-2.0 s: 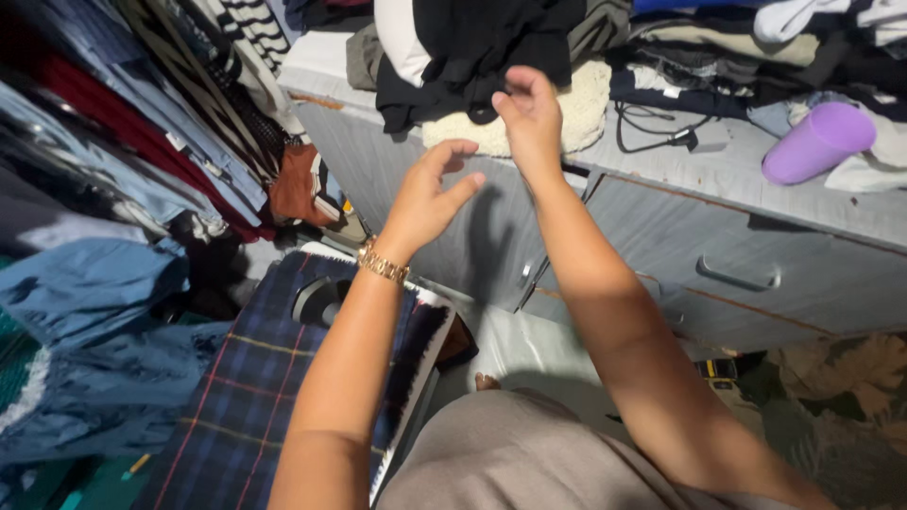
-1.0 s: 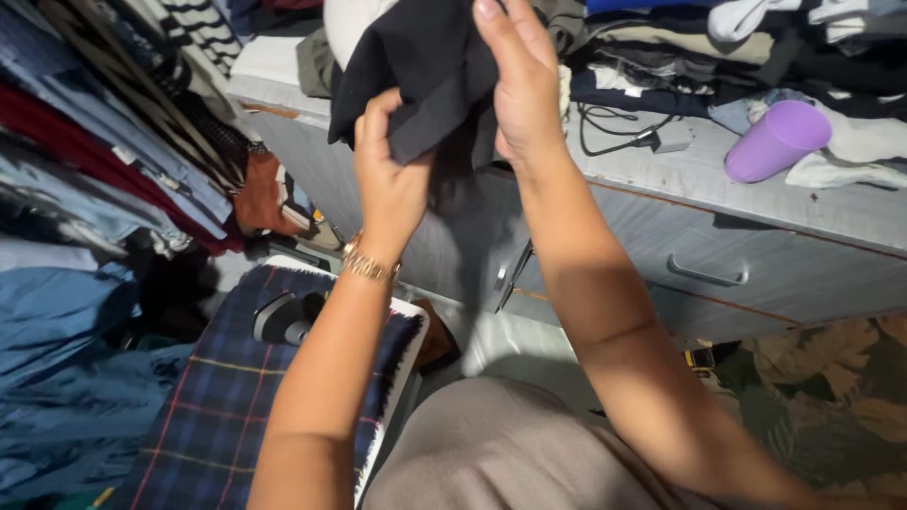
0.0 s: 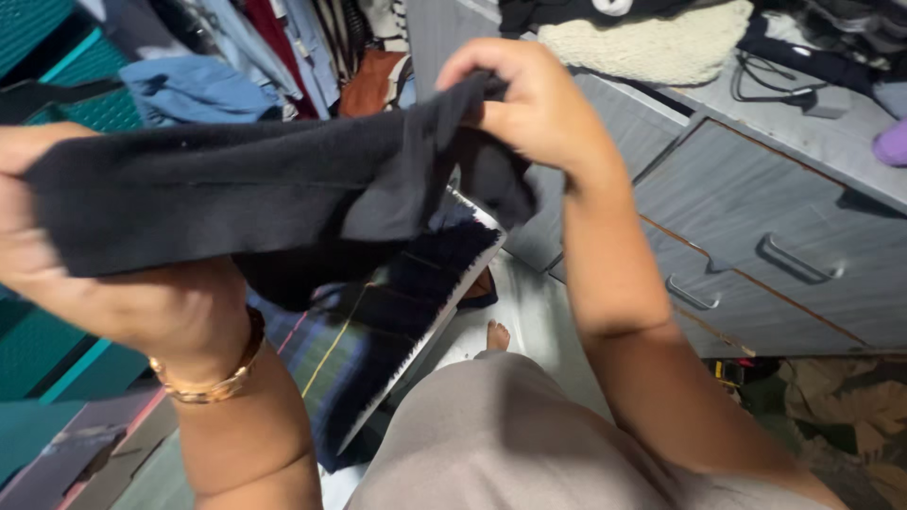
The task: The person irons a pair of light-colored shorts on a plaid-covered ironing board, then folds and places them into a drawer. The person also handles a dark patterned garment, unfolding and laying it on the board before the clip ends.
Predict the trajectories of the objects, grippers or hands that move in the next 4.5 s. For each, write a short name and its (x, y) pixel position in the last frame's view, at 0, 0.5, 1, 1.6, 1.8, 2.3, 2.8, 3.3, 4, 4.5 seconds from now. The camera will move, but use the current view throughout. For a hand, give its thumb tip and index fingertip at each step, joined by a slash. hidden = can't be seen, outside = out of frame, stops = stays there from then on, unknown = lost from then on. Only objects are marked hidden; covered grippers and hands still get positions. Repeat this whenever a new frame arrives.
black sleeveless top: (291, 191) (555, 140) (534, 178) (515, 179) (504, 134) (569, 97) outside outside (342, 110) (342, 110)
left hand: (41, 201)/(123, 186) (514, 251)/(500, 125) (494, 138)/(495, 108) (457, 118)/(491, 109) (400, 95)/(400, 88) (384, 20)/(366, 9) unknown
right hand: (467, 115)/(459, 97) (614, 52)/(587, 6) (647, 5)/outside (532, 88)/(523, 86) (614, 55)/(609, 37) outside outside outside outside (50, 195)/(21, 156)

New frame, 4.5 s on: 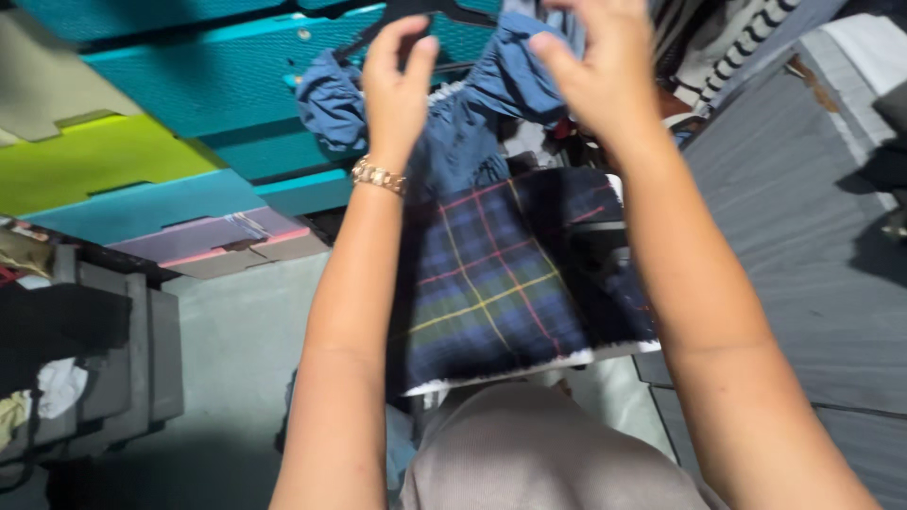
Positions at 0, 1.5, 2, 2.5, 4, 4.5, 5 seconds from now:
light blue denim shorts: hidden hidden (323, 49) (323, 49) hidden (556, 193) (560, 302)
teal plastic drawer: (234, 78) (286, 101) (293, 130) (292, 138) (269, 75) stops
blue blouse on a hanger: (453, 127) hidden hidden (414, 131) stops
left hand: (429, 45)/(419, 26) (294, 66)/(277, 31) (312, 104)/(295, 84) (322, 115)/(306, 96) (310, 44)/(301, 30) (521, 132)/(534, 113) (597, 201)/(602, 177)

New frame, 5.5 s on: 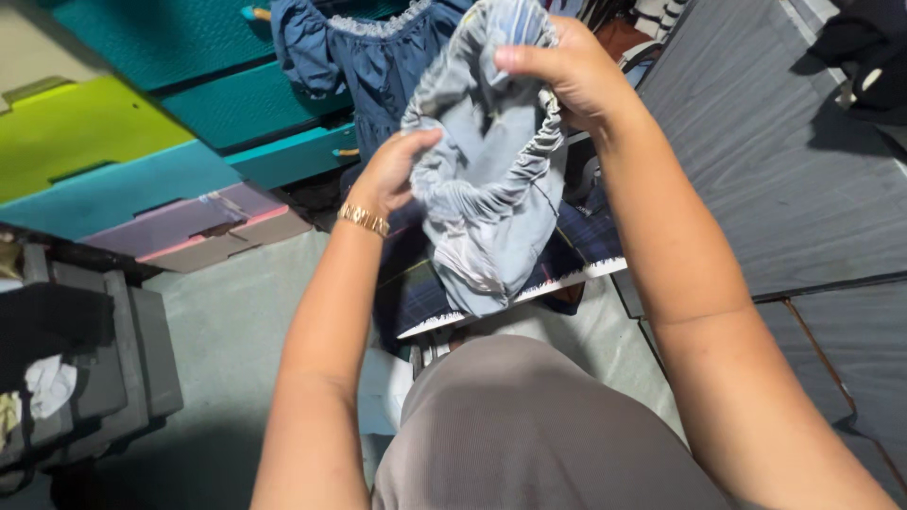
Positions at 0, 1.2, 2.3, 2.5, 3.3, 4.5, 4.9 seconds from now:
light blue denim shorts: (489, 163) (492, 147) (459, 152) (465, 146) (472, 111) (510, 147) (477, 110)
left hand: (439, 129)/(451, 115) (472, 121)/(456, 97) (418, 29)/(401, 42) (422, 25)/(395, 17) (417, 22)/(432, 26) (499, 93)/(498, 72) (450, 18)/outside
right hand: (510, 53)/(496, 43) (525, 71)/(506, 64) (513, 102)/(501, 94) (529, 73)/(513, 81) (548, 67)/(562, 60) (576, 47)/(577, 49) (545, 53)/(552, 41)

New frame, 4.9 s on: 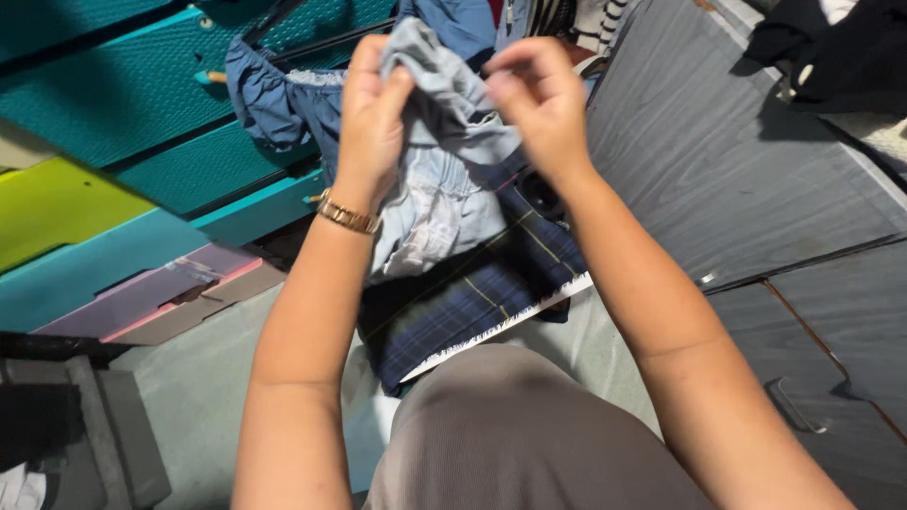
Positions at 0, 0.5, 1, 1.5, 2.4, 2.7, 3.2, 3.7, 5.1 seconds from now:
light blue denim shorts: (442, 149) (467, 129) (464, 84) (395, 146) (470, 180) (445, 192) (435, 193) (470, 177) (447, 144)
left hand: (407, 67)/(410, 50) (468, 154)/(439, 115) (358, 149)/(346, 138) (368, 77)/(371, 60) (419, 158)/(424, 124) (421, 92)/(432, 98) (396, 97)/(364, 61) (394, 83)/(409, 81) (374, 119)/(361, 101)
right hand: (499, 88)/(505, 77) (471, 59)/(471, 68) outside (430, 152)/(426, 91) (502, 73)/(510, 88) (468, 116)/(486, 94) (476, 121)/(484, 112) (535, 82)/(536, 73) unknown

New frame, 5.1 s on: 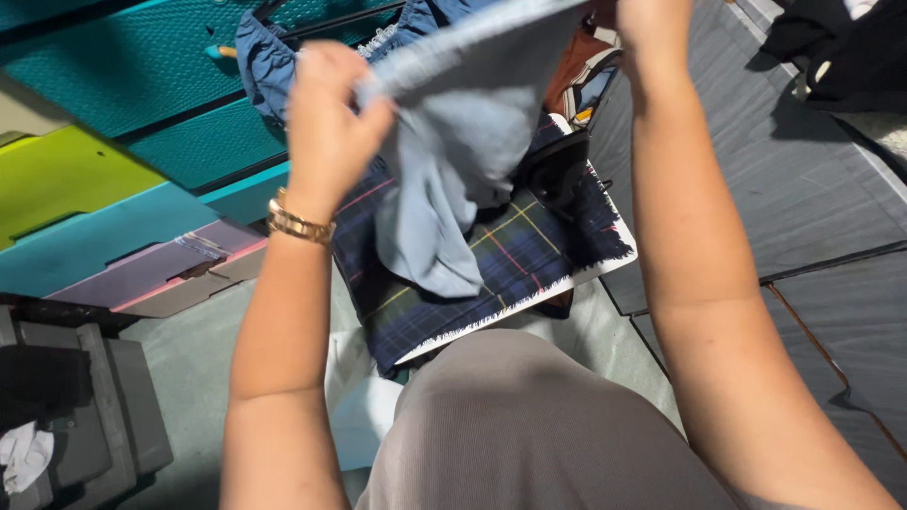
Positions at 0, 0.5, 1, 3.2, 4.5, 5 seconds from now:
light blue denim shorts: (456, 135) (488, 139) (408, 257) (473, 161) (430, 135) (459, 184)
left hand: (382, 107)/(369, 88) (366, 132)/(362, 89) (310, 180)/(300, 154) (417, 85)/(413, 70) unknown

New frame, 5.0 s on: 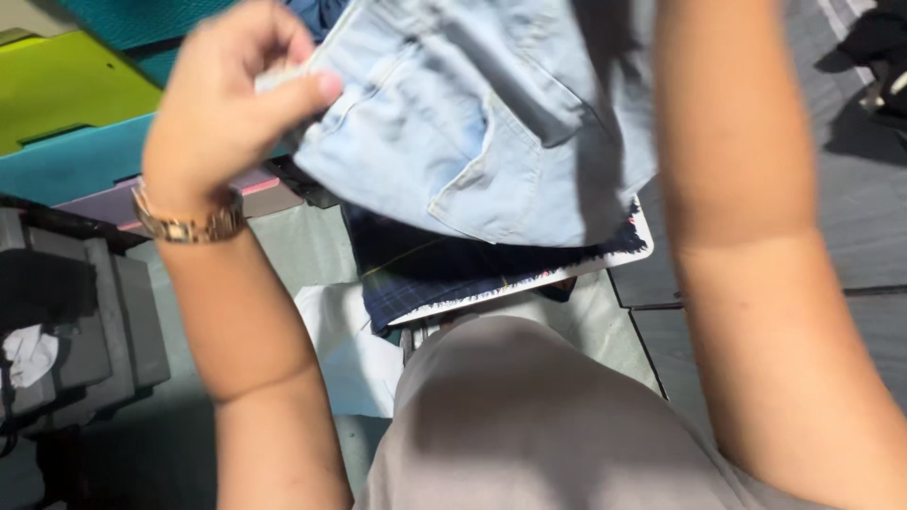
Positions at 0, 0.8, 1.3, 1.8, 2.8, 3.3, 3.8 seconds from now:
light blue denim shorts: (482, 127) (448, 175) (464, 168) (481, 151) (455, 164) (431, 184) (429, 182)
left hand: (325, 89)/(298, 73) (368, 202)/(347, 187) (439, 141)/(434, 129) (494, 72)/(500, 61) (458, 193)/(467, 172) (524, 196)/(536, 185) (517, 181)/(520, 169)

